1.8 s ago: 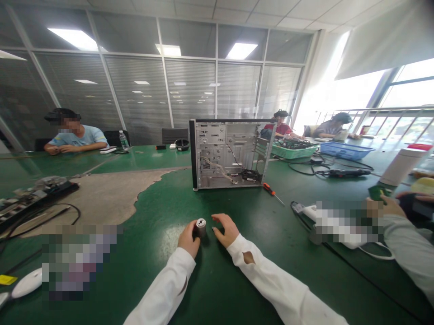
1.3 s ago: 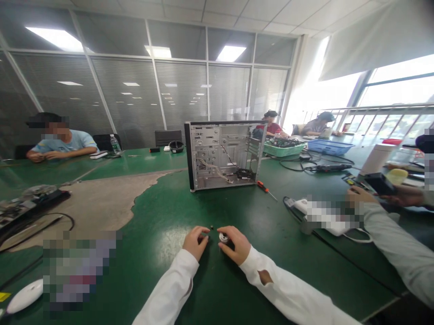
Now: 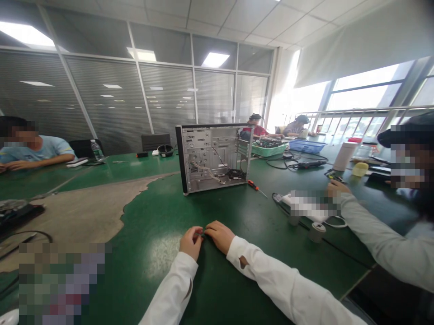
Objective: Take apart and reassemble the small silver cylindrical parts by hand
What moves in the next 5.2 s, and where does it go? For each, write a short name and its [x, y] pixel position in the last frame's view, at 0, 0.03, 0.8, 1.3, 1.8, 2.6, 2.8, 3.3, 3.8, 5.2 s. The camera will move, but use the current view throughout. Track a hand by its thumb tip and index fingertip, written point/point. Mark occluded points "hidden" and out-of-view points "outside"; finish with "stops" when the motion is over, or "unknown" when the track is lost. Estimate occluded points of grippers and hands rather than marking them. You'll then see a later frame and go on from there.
small silver cylinder: [294, 218] [294, 218] [294, 218] [294, 218] [294, 218] [294, 218] [294, 216] [272, 212] [192, 223] [198, 233]
left hand: [199, 238]/[203, 230] [199, 238]/[203, 230] [199, 236]/[203, 229] [200, 236]/[203, 229] [199, 236]/[203, 230] [199, 237]/[203, 231] [199, 237]/[203, 231] [198, 236]/[201, 229] [190, 230]/[188, 220] [200, 238]/[199, 226]
right hand: [211, 235]/[204, 235] [212, 234]/[204, 236] [319, 224]/[319, 220] unknown

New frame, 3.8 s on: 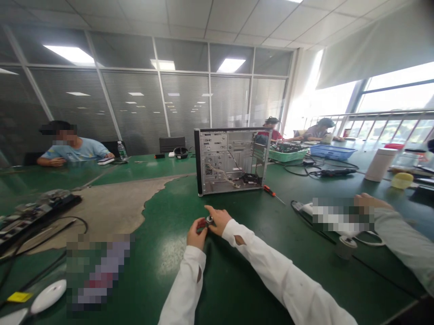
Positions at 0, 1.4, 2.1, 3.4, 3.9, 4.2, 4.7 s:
small silver cylinder: [207, 222] [214, 232] [213, 229] [215, 227] stops
left hand: [205, 229]/[204, 220] [215, 237]/[214, 226] [210, 231]/[210, 217] [210, 224]/[214, 227] [214, 227]/[215, 225] [215, 228]/[215, 225] [211, 222]/[214, 222]
right hand: [211, 227]/[205, 207] [217, 247]/[214, 219] [216, 245]/[214, 219] [222, 216]/[213, 237] [224, 214]/[213, 235] [225, 214]/[215, 235] [220, 219]/[215, 229]

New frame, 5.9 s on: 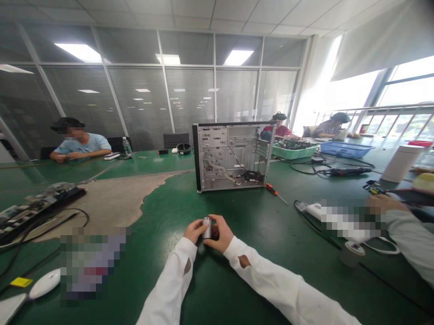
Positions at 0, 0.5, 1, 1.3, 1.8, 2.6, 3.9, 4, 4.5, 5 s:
small silver cylinder: [207, 228] [202, 221] [204, 220] [204, 221] [202, 220] [208, 222] [201, 223] [203, 224] [202, 224] [210, 225]
left hand: [209, 225]/[209, 222] [205, 224]/[202, 215] [205, 224]/[204, 214] [204, 221]/[198, 212] [199, 218]/[197, 209] [213, 228]/[209, 218] [196, 229]/[199, 215] [197, 229]/[199, 216] [196, 229]/[199, 217] [199, 231]/[203, 221]
right hand: [207, 243]/[210, 217] [213, 235]/[211, 215] [214, 235]/[210, 217] [214, 233]/[213, 214] [215, 234]/[213, 214] [214, 224]/[210, 219] [227, 222]/[221, 212] [227, 221]/[222, 212] [225, 217]/[222, 212] [214, 237]/[204, 226]

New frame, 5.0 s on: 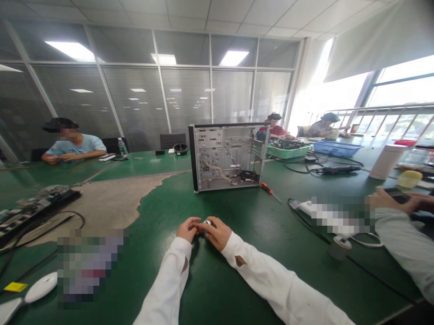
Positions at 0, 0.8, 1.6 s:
small silver cylinder: [207, 225] [304, 227] [306, 229]
right hand: [210, 236]/[201, 225] [300, 228]/[296, 217] [227, 232]/[221, 233]

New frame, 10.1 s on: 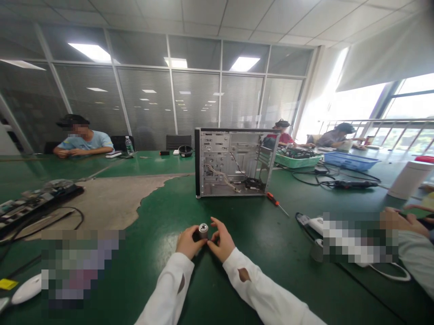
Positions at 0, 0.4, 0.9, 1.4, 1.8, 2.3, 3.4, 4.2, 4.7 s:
left hand: [204, 241]/[202, 229] [205, 244]/[203, 231] [205, 244]/[205, 235] [197, 235]/[206, 230] stops
right hand: [211, 244]/[211, 220] [211, 250]/[204, 228] [208, 254]/[208, 225] [202, 255]/[207, 226] [202, 252]/[206, 231] [211, 236]/[210, 229] [207, 247]/[213, 227] [202, 253]/[207, 228] [202, 255]/[207, 230]

